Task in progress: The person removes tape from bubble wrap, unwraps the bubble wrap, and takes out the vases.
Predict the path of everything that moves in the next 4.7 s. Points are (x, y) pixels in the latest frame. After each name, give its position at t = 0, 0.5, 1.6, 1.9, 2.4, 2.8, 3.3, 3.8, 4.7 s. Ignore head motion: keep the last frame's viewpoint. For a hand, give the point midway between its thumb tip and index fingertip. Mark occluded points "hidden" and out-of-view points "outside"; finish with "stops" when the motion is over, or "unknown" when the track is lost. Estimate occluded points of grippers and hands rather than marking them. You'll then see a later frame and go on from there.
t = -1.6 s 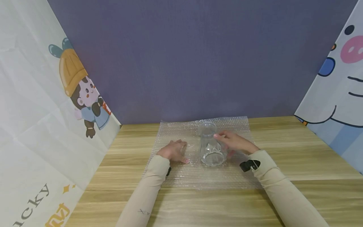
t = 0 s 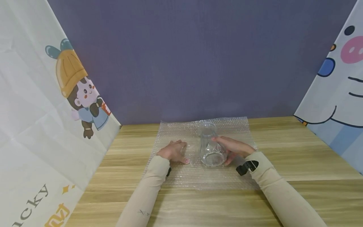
clear glass vase: (212, 146) (212, 146) (211, 145) (214, 139) (218, 131) (221, 127) (224, 122) (226, 120) (232, 117)
right hand: (214, 141) (214, 141) (215, 140) (219, 135) (224, 130) (225, 127) (226, 124) (229, 124) (237, 122)

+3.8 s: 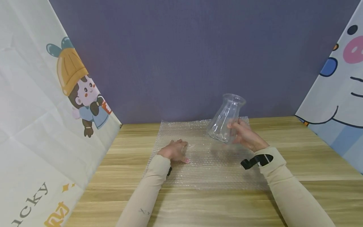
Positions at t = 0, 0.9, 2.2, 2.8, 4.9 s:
clear glass vase: (227, 119) (233, 116) (236, 116) (236, 117) (245, 115)
right hand: (230, 123) (238, 122) (237, 122) (236, 119) (245, 116)

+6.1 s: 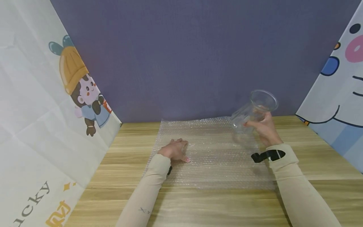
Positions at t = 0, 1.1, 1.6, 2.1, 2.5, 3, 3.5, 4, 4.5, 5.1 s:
clear glass vase: (253, 113) (259, 114) (260, 115) (265, 115) (267, 116) (269, 117) (270, 118) (271, 122) (273, 122) (270, 121)
right hand: (252, 115) (256, 118) (259, 117) (264, 117) (267, 116) (269, 117) (270, 119) (271, 122) stops

